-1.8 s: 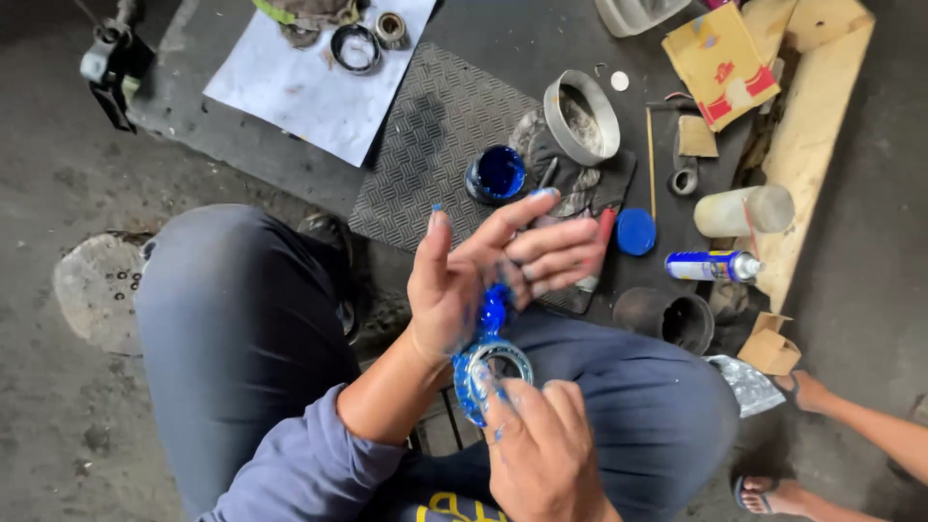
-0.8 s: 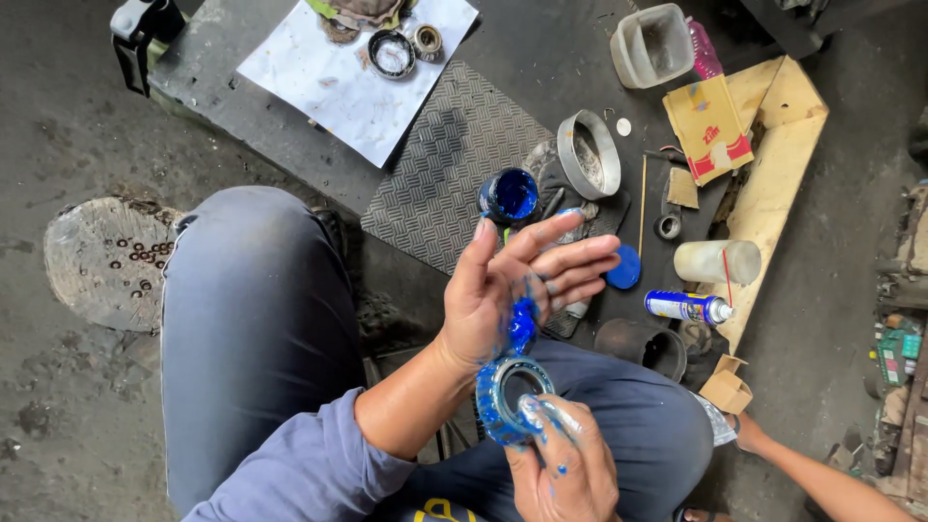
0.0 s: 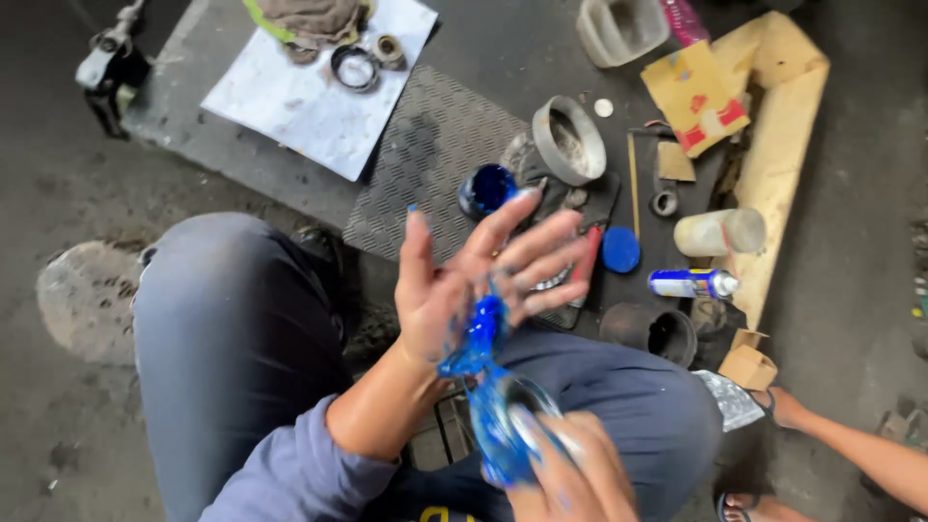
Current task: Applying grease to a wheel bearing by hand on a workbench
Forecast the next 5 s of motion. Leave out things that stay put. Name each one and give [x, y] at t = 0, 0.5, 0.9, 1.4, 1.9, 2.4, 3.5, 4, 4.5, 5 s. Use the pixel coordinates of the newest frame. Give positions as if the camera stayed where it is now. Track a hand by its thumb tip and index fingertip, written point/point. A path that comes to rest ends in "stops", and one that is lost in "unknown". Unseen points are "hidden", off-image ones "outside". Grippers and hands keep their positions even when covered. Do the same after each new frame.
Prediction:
greased tapered roller wheel bearing: [515, 425] [518, 424] [514, 414] [510, 400] [483, 387] [489, 393] [541, 383] [505, 367] [522, 337] [487, 334]
left hand: [415, 219]/[535, 196] [422, 221]/[552, 205] [423, 218]/[556, 203] [429, 213]/[553, 199] [418, 223]/[534, 212] [412, 226]/[547, 219] [407, 213]/[536, 198] [475, 245]/[524, 184] [406, 246]/[464, 193] [382, 237]/[431, 191]
right hand: [507, 442]/[514, 413] [496, 440]/[523, 421] [491, 459]/[520, 413] [505, 422]/[520, 407] [469, 428]/[474, 414] [479, 425]/[491, 408] [520, 409]/[564, 388] [529, 361]/[515, 347] [531, 361]/[536, 361] [472, 363]/[498, 352]

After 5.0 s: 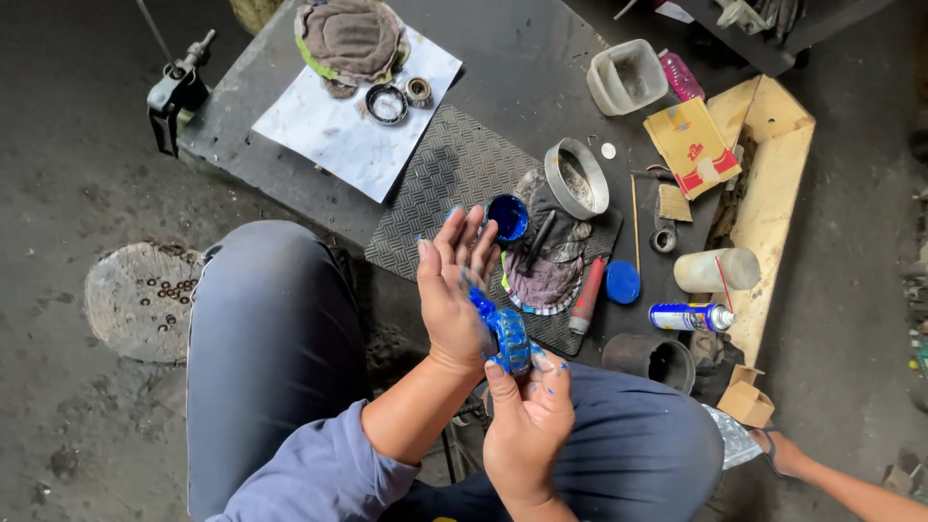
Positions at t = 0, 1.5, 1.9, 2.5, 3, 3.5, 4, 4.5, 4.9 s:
greased tapered roller wheel bearing: [509, 341] [513, 346] [528, 346] [520, 346] [526, 346] [541, 343] [551, 332] [549, 337] [539, 350]
left hand: [421, 247]/[464, 210] [421, 216]/[494, 195] [421, 219]/[482, 188] [423, 230]/[476, 196] [506, 239]/[496, 192] [531, 267]/[514, 218] [452, 223]/[489, 201] [480, 221]/[479, 192] [446, 227]/[501, 205]
right hand: [494, 367]/[519, 358] [501, 379]/[534, 324] [517, 375]/[536, 347] [506, 376]/[523, 355] [506, 371]/[532, 373] [523, 367]/[527, 366] [550, 352]/[539, 338] [535, 361]/[540, 367] [515, 374]/[533, 375]

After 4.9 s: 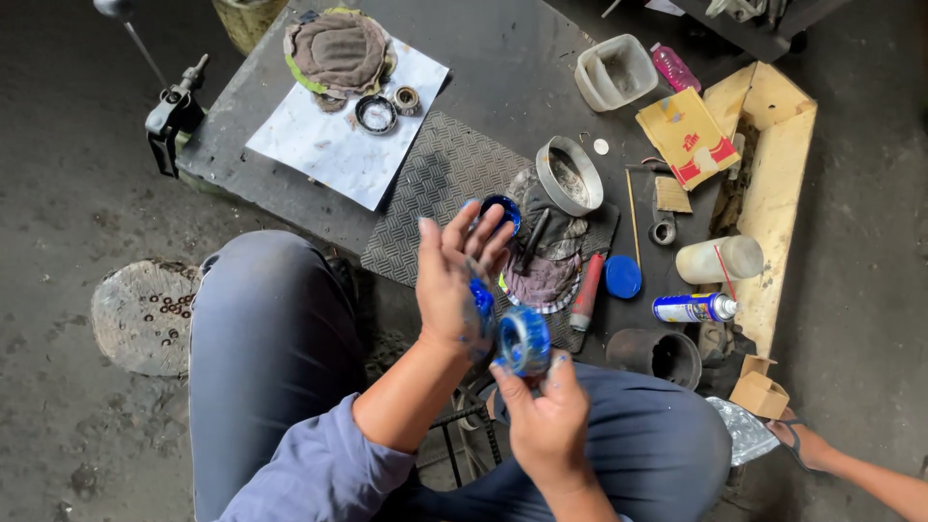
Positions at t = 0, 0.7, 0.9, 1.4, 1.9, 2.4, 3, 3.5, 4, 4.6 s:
greased tapered roller wheel bearing: [522, 341] [533, 324] [510, 331] [535, 324] [521, 319] [552, 304] [517, 330] [512, 330] [512, 321] [536, 326]
left hand: [421, 223]/[479, 199] [434, 221]/[463, 195] [447, 223]/[475, 205] [422, 219]/[460, 210] [413, 231]/[480, 227] [420, 224]/[488, 224] [399, 228]/[432, 192] [432, 234]/[457, 217] [450, 232]/[462, 217] [436, 234]/[467, 223]
right hand: [499, 365]/[517, 366] [510, 351]/[523, 349] [487, 361]/[507, 360] [541, 326]/[538, 333] [511, 341]/[522, 327] [541, 322]/[559, 294] [513, 341]/[512, 354] [495, 352]/[512, 350] [499, 328]/[499, 318] [522, 348]/[535, 323]

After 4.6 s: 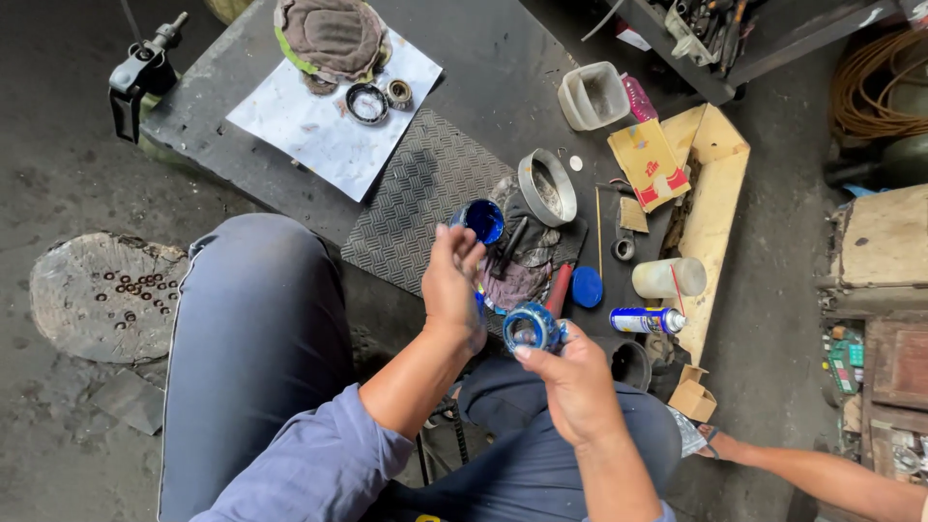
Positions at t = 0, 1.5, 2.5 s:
greased tapered roller wheel bearing: [532, 331] [539, 336] [604, 338]
left hand: [441, 234]/[467, 226] [471, 240]/[469, 226] [514, 107]/[530, 117]
right hand: [518, 351]/[530, 328] [521, 354]/[543, 325] [599, 329]/[616, 333]

